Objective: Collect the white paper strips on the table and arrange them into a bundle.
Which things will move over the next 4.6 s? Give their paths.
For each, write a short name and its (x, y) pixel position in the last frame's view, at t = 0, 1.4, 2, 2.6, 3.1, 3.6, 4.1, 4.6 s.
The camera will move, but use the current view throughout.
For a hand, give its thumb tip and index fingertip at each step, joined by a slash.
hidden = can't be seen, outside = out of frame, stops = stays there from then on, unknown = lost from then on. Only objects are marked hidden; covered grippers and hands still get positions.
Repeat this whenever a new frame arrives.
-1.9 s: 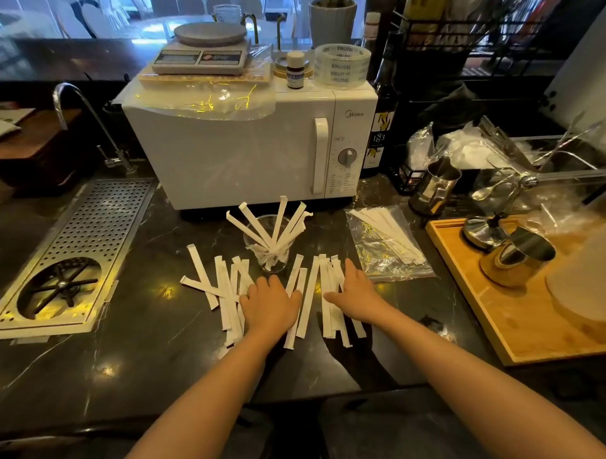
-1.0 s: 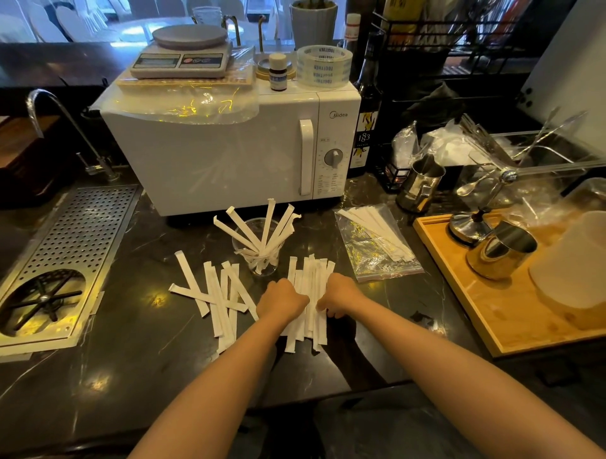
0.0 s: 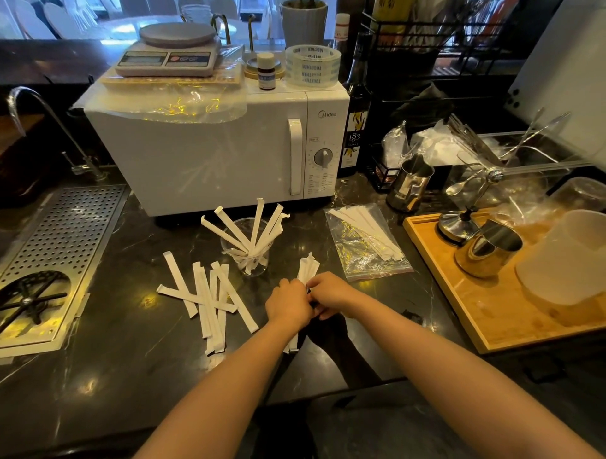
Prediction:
bundle of white paper strips: (302, 293) (303, 291) (256, 312) (155, 308) (163, 288) (178, 280) (184, 279) (185, 281)
left hand: (310, 303)/(295, 289) (298, 298)/(291, 293) (275, 303)/(271, 312) (166, 301)/(174, 306) (180, 290)/(173, 295) (181, 286)/(183, 286) (185, 285)/(193, 285) (189, 286)/(197, 288)
right hand: (312, 298)/(302, 297) (309, 289)/(309, 279) (262, 288)/(256, 278) (187, 300)/(141, 271) (201, 298)/(230, 274) (193, 291)/(220, 277) (194, 289)/(208, 275) (200, 281)/(206, 279)

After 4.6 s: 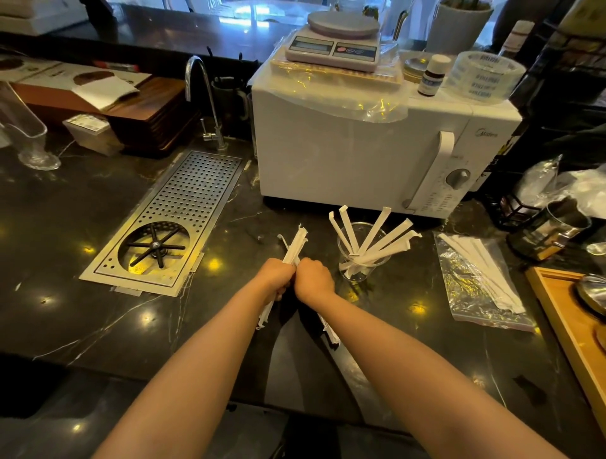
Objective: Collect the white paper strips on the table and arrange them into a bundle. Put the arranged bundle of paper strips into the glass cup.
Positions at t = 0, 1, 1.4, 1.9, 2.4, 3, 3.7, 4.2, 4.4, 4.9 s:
bundle of white paper strips: (287, 267) (272, 278) (300, 272) (310, 266) (317, 264) (321, 268) (311, 252) (383, 165) (399, 170) (376, 211)
left hand: (290, 273)/(295, 276) (297, 276)/(290, 282) (312, 283)/(309, 253) (324, 280)/(330, 260) (329, 265)/(343, 259) (331, 266)/(340, 260) (317, 267)/(327, 256) (386, 170)/(399, 150) (398, 182)/(414, 162) (377, 214)/(380, 196)
right hand: (302, 271)/(304, 270) (299, 283)/(306, 276) (298, 267)/(283, 254) (304, 264)/(292, 244) (302, 269)/(310, 242) (291, 273)/(303, 245) (297, 246)/(298, 230) (365, 132)/(358, 128) (382, 144)/(374, 138) (364, 184)/(362, 176)

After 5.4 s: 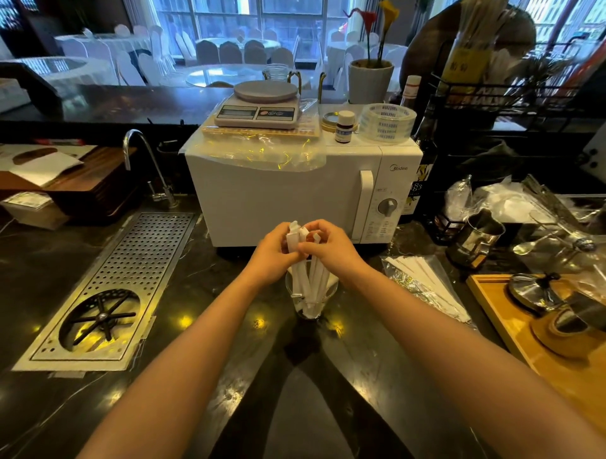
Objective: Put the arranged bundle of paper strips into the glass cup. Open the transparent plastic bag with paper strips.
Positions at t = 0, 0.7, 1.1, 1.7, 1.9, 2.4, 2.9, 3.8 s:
bundle of white paper strips: (305, 271) (307, 285) (317, 275) stops
transparent plastic zip bag: (428, 289) (428, 289) (428, 289) (428, 289) (428, 289) (428, 289) (428, 289) (453, 289)
left hand: (308, 248)/(307, 229) (298, 255)/(301, 233) (302, 253)/(300, 226) (312, 258)/(304, 230) (322, 248)/(312, 217) (385, 241)/(377, 207) (435, 294)/(427, 260) (434, 328)/(435, 323)
right hand: (296, 243)/(297, 230) (298, 260)/(298, 239) (301, 270)/(302, 235) (306, 266)/(315, 235) (313, 256)/(323, 221) (385, 249)/(405, 215) (443, 298)/(465, 272) (452, 336)/(461, 315)

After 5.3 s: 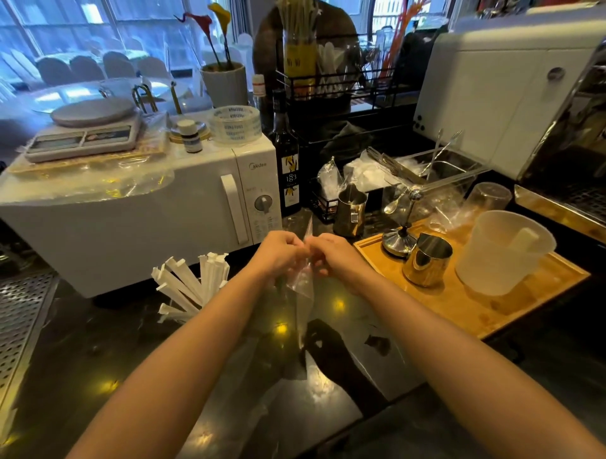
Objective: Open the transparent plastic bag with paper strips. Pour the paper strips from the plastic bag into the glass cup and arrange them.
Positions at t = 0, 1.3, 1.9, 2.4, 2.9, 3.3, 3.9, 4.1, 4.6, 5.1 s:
transparent plastic zip bag: (303, 274) (297, 297) (288, 321) (299, 305) (312, 308) (322, 295) (229, 246) (200, 243) (158, 218) (162, 245)
small bunch of white paper strips: (304, 298) (308, 316) (293, 315) (306, 305) (318, 311) (323, 285) (258, 234) (233, 229) (183, 209) (183, 244)
left hand: (308, 253)/(305, 255) (295, 245)/(306, 258) (271, 264)/(264, 273) (291, 257)/(280, 259) (330, 247)/(323, 255) (344, 242)/(329, 246) (216, 203)/(229, 221) (205, 204)/(225, 212) (167, 201)/(168, 177) (168, 235)/(169, 217)
right hand: (302, 238)/(306, 250) (308, 241)/(310, 251) (335, 269)/(343, 275) (350, 278)/(356, 277) (346, 261)/(310, 287) (327, 264)/(323, 265) (250, 216)/(238, 211) (214, 201)/(198, 203) (166, 189)/(155, 171) (168, 220)/(159, 199)

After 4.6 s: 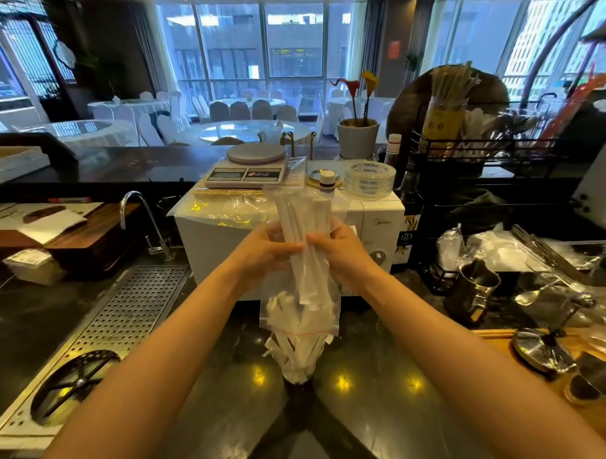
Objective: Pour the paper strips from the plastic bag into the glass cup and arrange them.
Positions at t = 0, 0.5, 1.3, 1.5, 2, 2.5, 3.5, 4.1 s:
transparent plastic zip bag: (301, 265) (294, 290) (295, 279) (301, 264) (348, 232) (433, 303) (403, 354) (401, 358)
small bunch of white paper strips: (308, 251) (296, 282) (305, 327) stops
left hand: (302, 245)/(310, 225) (292, 274)/(298, 259) (286, 252)/(297, 248) (285, 231)/(298, 227) (326, 191)/(340, 193) (402, 279)/(380, 240) (403, 359)/(383, 327) (400, 378)/(383, 343)
right hand: (303, 233)/(299, 216) (295, 260)/(292, 239) (302, 253)/(296, 240) (318, 233)/(308, 220) (385, 199)/(371, 211) (453, 264)/(454, 291) (423, 335)/(423, 332) (414, 367)/(413, 340)

